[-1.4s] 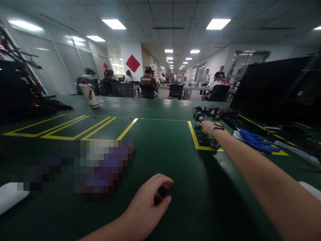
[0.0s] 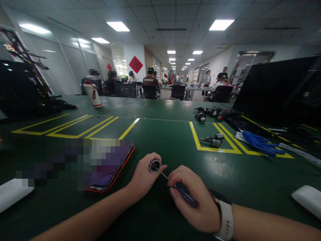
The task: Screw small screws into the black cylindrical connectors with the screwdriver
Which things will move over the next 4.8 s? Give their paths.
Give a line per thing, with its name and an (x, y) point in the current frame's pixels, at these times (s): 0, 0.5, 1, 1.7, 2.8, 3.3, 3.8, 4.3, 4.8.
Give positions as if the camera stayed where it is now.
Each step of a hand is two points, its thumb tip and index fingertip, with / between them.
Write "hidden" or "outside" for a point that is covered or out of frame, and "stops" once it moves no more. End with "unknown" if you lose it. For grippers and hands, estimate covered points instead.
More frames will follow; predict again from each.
purple-handled screwdriver: (178, 187) (180, 172) (180, 174) (179, 176) (183, 176) (182, 175) (181, 179) (181, 175) (182, 171)
right hand: (176, 191)/(170, 189) (175, 173)/(173, 174) (174, 175)/(171, 176) (174, 177)/(172, 179) (178, 176)/(177, 179) (176, 176)/(172, 179) (175, 179)/(172, 184) (175, 176)/(173, 180) (177, 173)/(174, 176)

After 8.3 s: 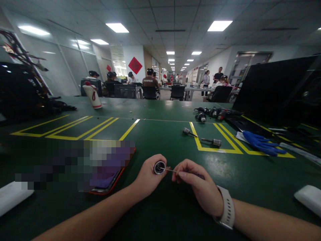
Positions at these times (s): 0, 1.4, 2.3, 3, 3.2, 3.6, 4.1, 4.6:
purple-handled screwdriver: (185, 173) (191, 183) (193, 186) (187, 185) (189, 181) (196, 173) (196, 172) (190, 169)
black cylindrical connector: (160, 167) (161, 169) (163, 172) (161, 168) (161, 169) (166, 175) stops
left hand: (168, 170)/(165, 171) (169, 170)/(166, 171) (171, 173)/(166, 173) (171, 169)/(166, 170) (171, 170)/(166, 170) (173, 180)/(172, 176) (174, 186)/(172, 183) (171, 181)/(172, 182)
right hand: (179, 173)/(177, 176) (183, 184)/(188, 191) (186, 188)/(193, 196) (178, 184)/(180, 194) (182, 181)/(182, 192) (188, 166)/(194, 180) (185, 164)/(195, 178) (188, 157)/(197, 170)

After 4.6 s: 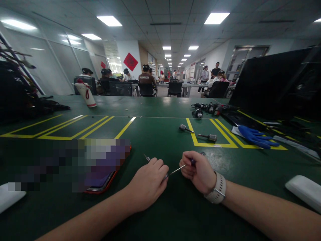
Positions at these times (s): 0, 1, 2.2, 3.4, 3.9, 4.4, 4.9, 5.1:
purple-handled screwdriver: (185, 165) (185, 155) (172, 178) (221, 132) (214, 130) (208, 134) (180, 159) (180, 159)
black cylindrical connector: (161, 174) (157, 164) hidden (219, 131) stops
black cylindrical connector: (211, 138) (211, 138) (211, 138) (211, 138) (211, 137) (205, 138) (173, 170) (170, 171)
left hand: (166, 177)/(167, 179) (162, 174)/(171, 176) (171, 172)/(172, 155) (169, 170)/(172, 161) (169, 171)/(172, 161) (170, 174)/(173, 163) (170, 185)/(175, 161) (167, 182)/(173, 160)
right hand: (182, 153)/(191, 166) (186, 147)/(190, 155) (167, 188)/(161, 179) (219, 135)/(220, 131) (208, 131)/(210, 129) (206, 141)/(203, 138) (171, 173)/(174, 162) (171, 167)/(172, 164)

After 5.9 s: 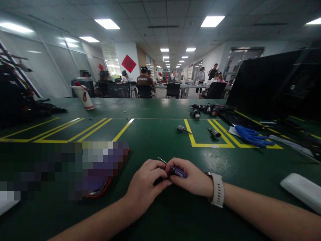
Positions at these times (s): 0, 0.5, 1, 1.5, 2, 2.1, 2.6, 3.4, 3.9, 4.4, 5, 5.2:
purple-handled screwdriver: (174, 169) (176, 164) (183, 181) (179, 192) (179, 179) (183, 181) (180, 179) (181, 178) (183, 191) (180, 178) (178, 184) (177, 182)
black cylindrical connector: (160, 179) (160, 183) (152, 171) (154, 180) (154, 183) (154, 182) (154, 183) (154, 183) (154, 183) (153, 182) (152, 179) (151, 178)
left hand: (168, 182)/(169, 182) (156, 192)/(172, 178) (161, 176)/(157, 172) (163, 183)/(159, 183) (166, 187)/(159, 186) (166, 186)/(160, 185) (166, 188)/(159, 186) (166, 187)/(159, 187) (165, 187)/(159, 186) (166, 186)/(159, 186) (165, 182)/(157, 182) (165, 181)/(156, 182)
right hand: (170, 180)/(166, 174) (170, 167)/(167, 167) (177, 180)/(175, 188) (174, 194)/(172, 200) (174, 177)/(174, 183) (174, 180)/(174, 188) (175, 178)/(175, 184) (174, 176)/(174, 181) (176, 188)/(177, 198) (174, 176)/(174, 182) (171, 183)/(170, 190) (170, 182)/(169, 189)

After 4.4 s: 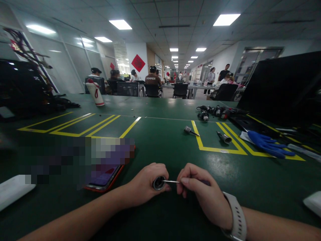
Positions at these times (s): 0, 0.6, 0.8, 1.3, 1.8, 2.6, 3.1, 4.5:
purple-handled screwdriver: (188, 183) (186, 189) (185, 186) (184, 181) (188, 191) (177, 202) (179, 203) (182, 199)
black cylindrical connector: (159, 183) (157, 180) (157, 179) (157, 177) (158, 178) (155, 173) (156, 176) (157, 177)
left hand: (172, 189)/(165, 187) (170, 184)/(162, 183) (171, 184)/(162, 183) (170, 183)/(161, 183) (168, 182)/(162, 182) (168, 176)/(160, 177) (167, 175)/(161, 179) (167, 177)/(161, 181)
right hand: (181, 180)/(182, 186) (178, 187)/(177, 194) (178, 185)/(176, 193) (179, 180)/(179, 185) (181, 189)/(180, 199) (174, 206)/(168, 212) (174, 205)/(169, 211) (177, 199)/(172, 205)

